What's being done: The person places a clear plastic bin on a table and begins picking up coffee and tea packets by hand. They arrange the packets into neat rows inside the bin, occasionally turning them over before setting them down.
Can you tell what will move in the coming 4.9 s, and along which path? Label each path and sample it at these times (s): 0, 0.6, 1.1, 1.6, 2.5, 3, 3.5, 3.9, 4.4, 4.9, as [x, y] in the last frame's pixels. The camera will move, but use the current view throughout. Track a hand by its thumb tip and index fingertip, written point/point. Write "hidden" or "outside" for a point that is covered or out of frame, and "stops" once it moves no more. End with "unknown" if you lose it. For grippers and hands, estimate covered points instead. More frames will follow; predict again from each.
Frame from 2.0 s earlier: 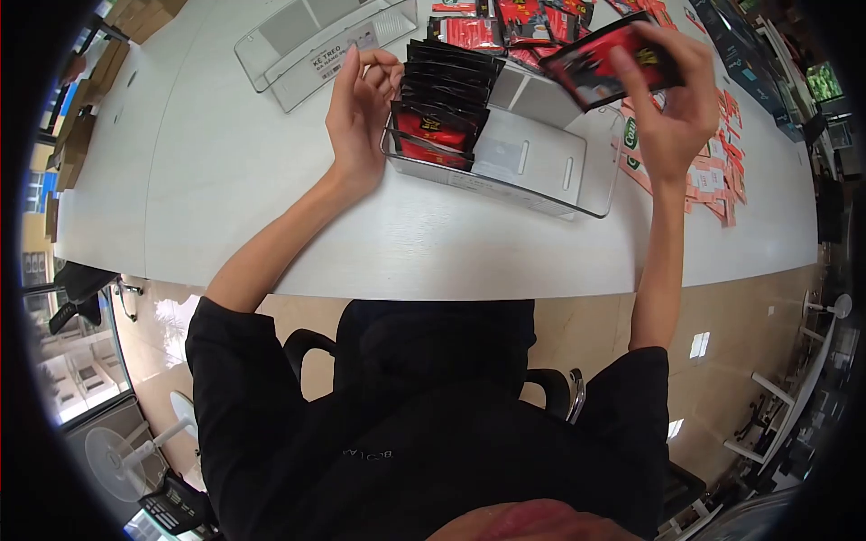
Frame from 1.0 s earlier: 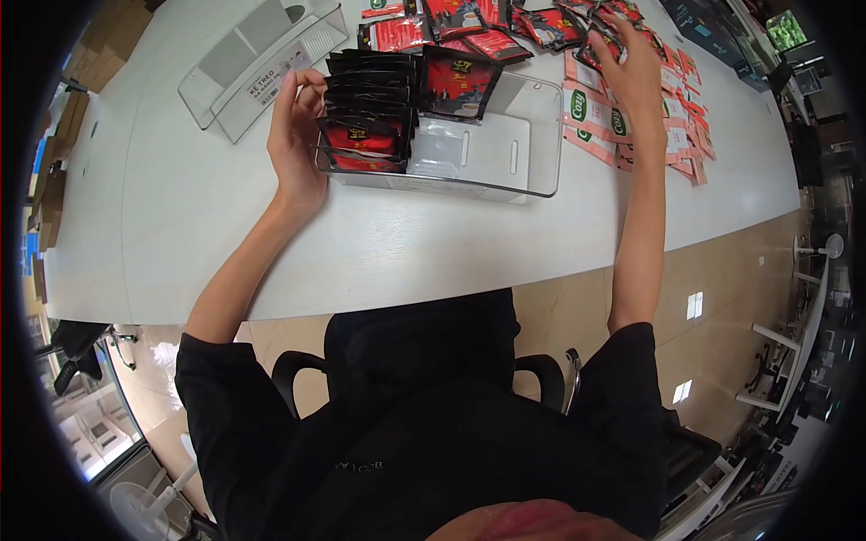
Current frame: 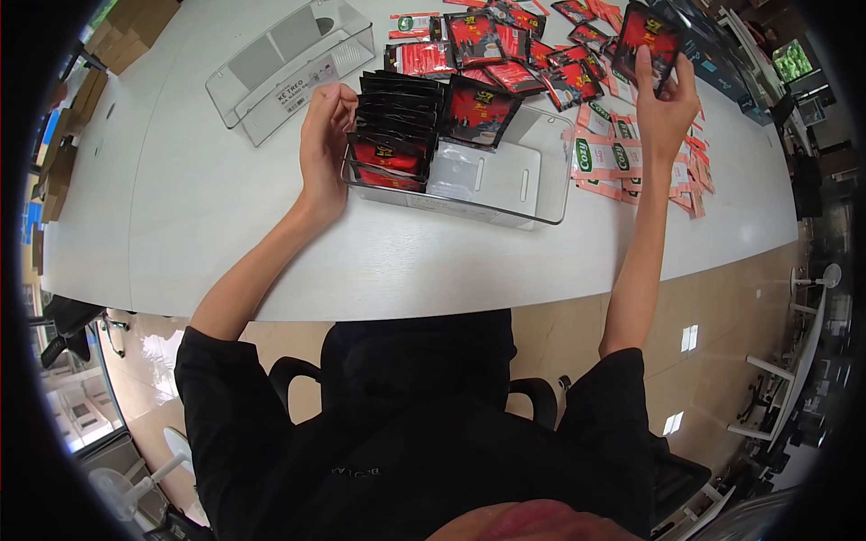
clear plastic bin: [460, 156] [460, 156] [462, 159] [472, 167] [469, 175] stops
red and black coffee packet: [647, 47] [472, 125] [475, 175] [475, 175] [475, 175] hidden hidden hidden hidden hidden
red and black coffee packet: [571, 83] [571, 83] [571, 83] [571, 67] [521, 147] [484, 182] stops
red and black coffee packet: [514, 77] [514, 77] [514, 77] [514, 77] [514, 77] [514, 77] [503, 85] [529, 66] [493, 66] [498, 62]
left hand: [331, 88]/[355, 100] [333, 89]/[355, 103] [353, 91]/[371, 88] [368, 95]/[383, 115] [487, 133]/[473, 112] [452, 51]/[440, 43] [469, 78]/[468, 46] [465, 78]/[446, 40] [475, 88]/[467, 62] [476, 80]/[455, 77]
right hand: [632, 57]/[648, 44] [500, 107]/[508, 78] [592, 76]/[611, 61] [573, 70]/[594, 44] [557, 107]/[565, 93] [570, 68]/[567, 54] [523, 88]/[518, 81] [548, 78]/[555, 57] [534, 77]/[512, 68] [524, 88]/[510, 73]

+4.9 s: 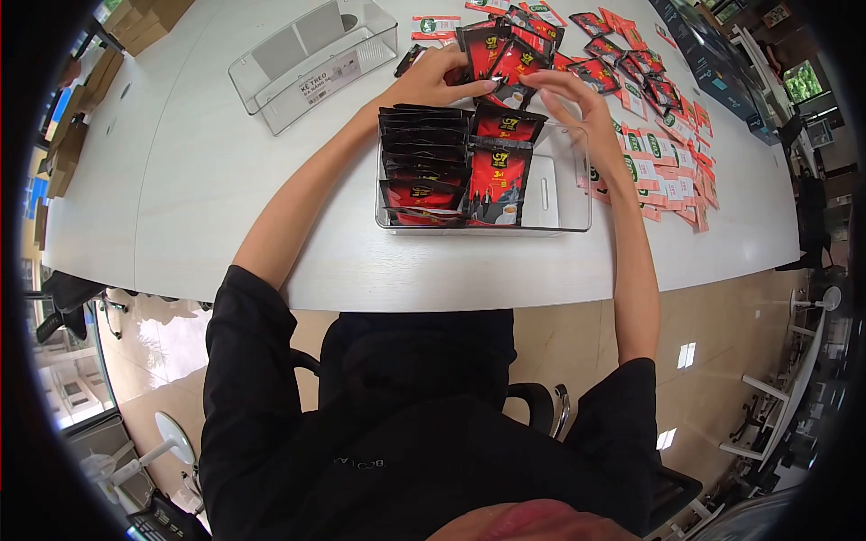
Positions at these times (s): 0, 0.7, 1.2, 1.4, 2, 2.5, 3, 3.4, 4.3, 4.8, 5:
red and black coffee packet: [517, 69] [518, 79] [518, 83] stops
left hand: [495, 86]/[474, 81] [494, 103]/[487, 75] [489, 108]/[482, 92] [488, 104]/[477, 95] [485, 105]/[471, 99] [477, 109]/[477, 95] [480, 110]/[474, 97] [481, 110]/[472, 97] [477, 109]/[482, 94] stops
right hand: [541, 96]/[528, 80] [535, 103]/[541, 80] [537, 103]/[545, 91] [539, 103]/[547, 98] [549, 90]/[552, 78] stops

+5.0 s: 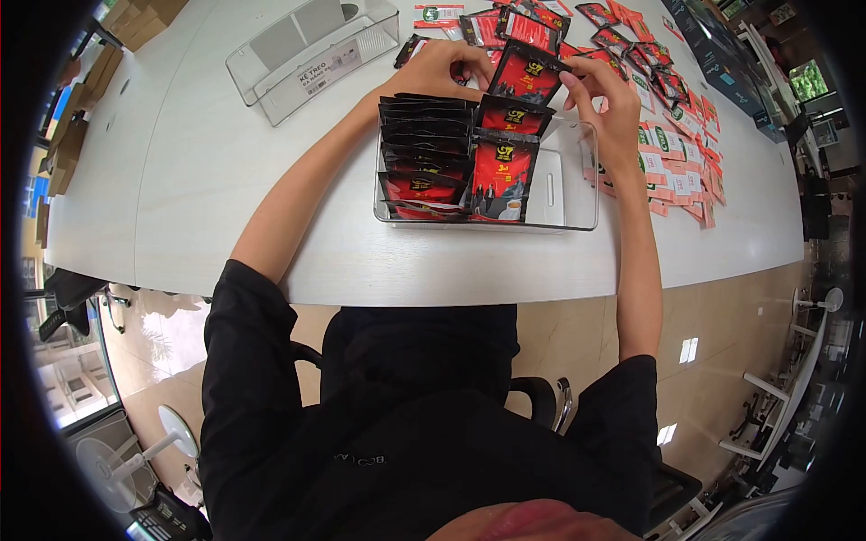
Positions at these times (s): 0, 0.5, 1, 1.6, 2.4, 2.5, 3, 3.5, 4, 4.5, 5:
red and black coffee packet: hidden hidden hidden hidden hidden hidden [502, 64] [503, 62] [504, 62] [520, 44] [568, 56]
red and black coffee packet: [528, 74] [528, 74] [529, 74] [529, 74] [526, 73] [527, 73] [529, 73] [530, 72] [531, 72] [539, 61] [593, 85]
left hand: [481, 98]/[486, 83] [481, 98]/[484, 84] [481, 98]/[485, 84] [484, 99]/[485, 84] [482, 100]/[482, 85] [483, 98]/[480, 85] [483, 100]/[480, 86] [486, 101]/[477, 85] [488, 101]/[478, 86] [492, 73]/[477, 65] [539, 111]/[511, 75]
right hand: [561, 77]/[564, 64] [562, 77]/[564, 64] [563, 76]/[563, 62] [565, 77]/[562, 62] [561, 77]/[563, 63] [561, 77]/[564, 65] [561, 78]/[560, 60] [563, 77]/[559, 58] [565, 77]/[560, 57] [576, 72]/[574, 55] [644, 85]/[644, 64]

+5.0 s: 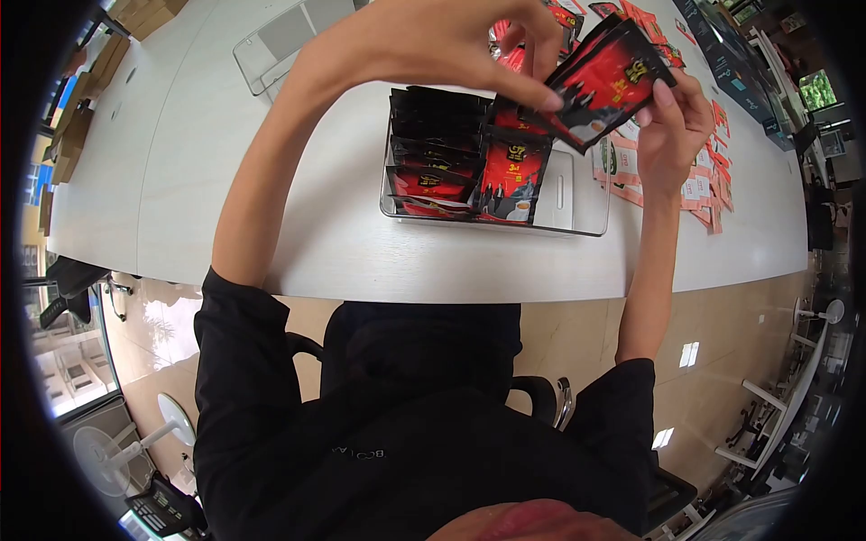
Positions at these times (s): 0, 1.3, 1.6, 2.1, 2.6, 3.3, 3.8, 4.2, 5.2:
red and black coffee packet: [608, 85] [525, 180] stops
red and black coffee packet: hidden [462, 57] [459, 58] [483, 42] [511, 64] [517, 56] [521, 60] [513, 57] [580, 49]
red and black coffee packet: hidden [523, 67] [523, 70] [548, 64] [536, 74] [553, 73] [559, 70] [536, 71] [605, 95]
left hand: [555, 108]/[527, 71] [449, 78]/[467, 36] [452, 79]/[463, 32] [488, 72]/[485, 22] [511, 95]/[512, 47] [507, 81]/[502, 26] [516, 99]/[521, 77] [512, 100]/[517, 73] [563, 93]/[573, 33]
right hand: [659, 87]/[660, 66] [564, 91]/[554, 74] [550, 102]/[548, 85] [563, 92]/[582, 69] [545, 100]/[541, 75] [546, 105]/[570, 50] [551, 92]/[566, 39] [551, 89]/[564, 60] [618, 109]/[635, 91]

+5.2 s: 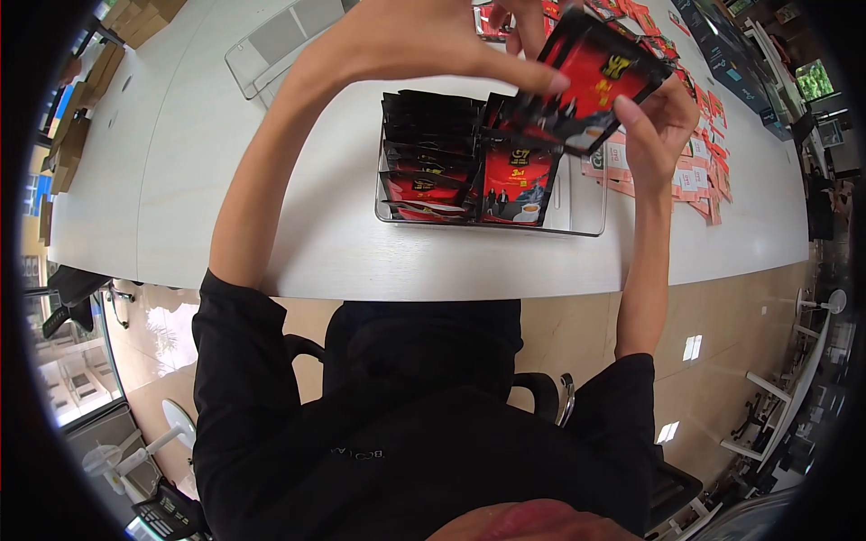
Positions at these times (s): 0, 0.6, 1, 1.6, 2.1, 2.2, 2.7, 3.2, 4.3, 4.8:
red and black coffee packet: [566, 41] [548, 115] [538, 140] [545, 183] hidden hidden hidden hidden hidden hidden
red and black coffee packet: [591, 85] [521, 178] [525, 193] [523, 216] stops
red and black coffee packets: [532, 22] [532, 22] [532, 22] [532, 22] [532, 22] [532, 22] [532, 22] [532, 22] [528, 41] [527, 35]
left hand: [549, 85]/[558, 25] [511, 148]/[520, 88] [516, 167]/[516, 117] [500, 203]/[511, 165] [519, 175]/[505, 130] [526, 146]/[508, 108] [509, 145]/[496, 124] [501, 150]/[480, 131] [494, 69]/[505, 38] [497, 57]/[499, 4]
right hand: [609, 101]/[625, 81] [564, 153]/[575, 125] [565, 161]/[569, 142] [575, 185]/[583, 174] [569, 169]/[574, 148] [566, 152]/[573, 134] [559, 154]/[559, 132] [554, 129]/[552, 109] [539, 83]/[533, 66] [532, 81]/[536, 60]

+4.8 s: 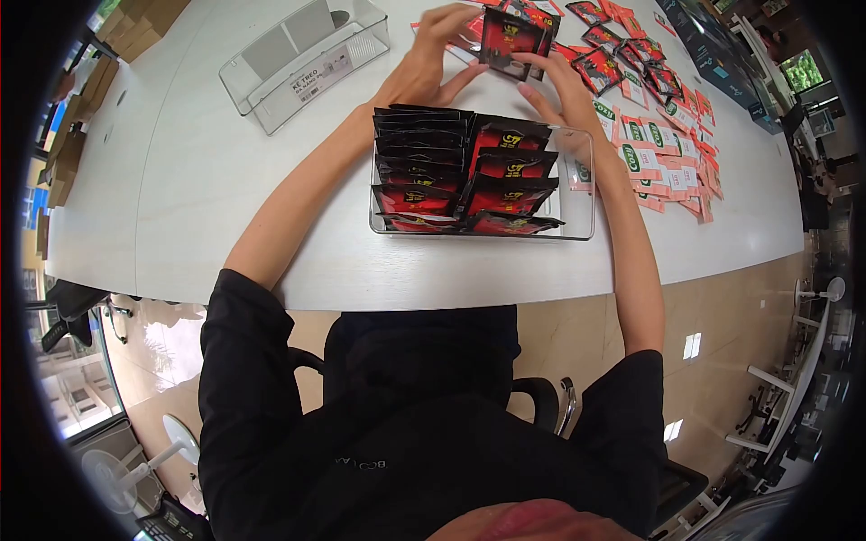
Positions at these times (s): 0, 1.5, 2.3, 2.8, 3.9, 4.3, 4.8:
red and black coffee packets: [513, 45] [515, 72] [513, 76] [505, 73] [566, 127] [521, 163] [520, 182]
left hand: [484, 68]/[484, 16] [490, 84]/[487, 55] [490, 80]/[478, 69] [480, 71]/[475, 66] [531, 130]/[493, 101] [504, 163]/[498, 123] [507, 171]/[498, 142]
right hand: [519, 90]/[523, 69] [533, 77]/[542, 55] [538, 79]/[543, 68] [528, 85]/[544, 47] [617, 131]/[649, 114] [553, 175]/[575, 134] [552, 190]/[552, 159]

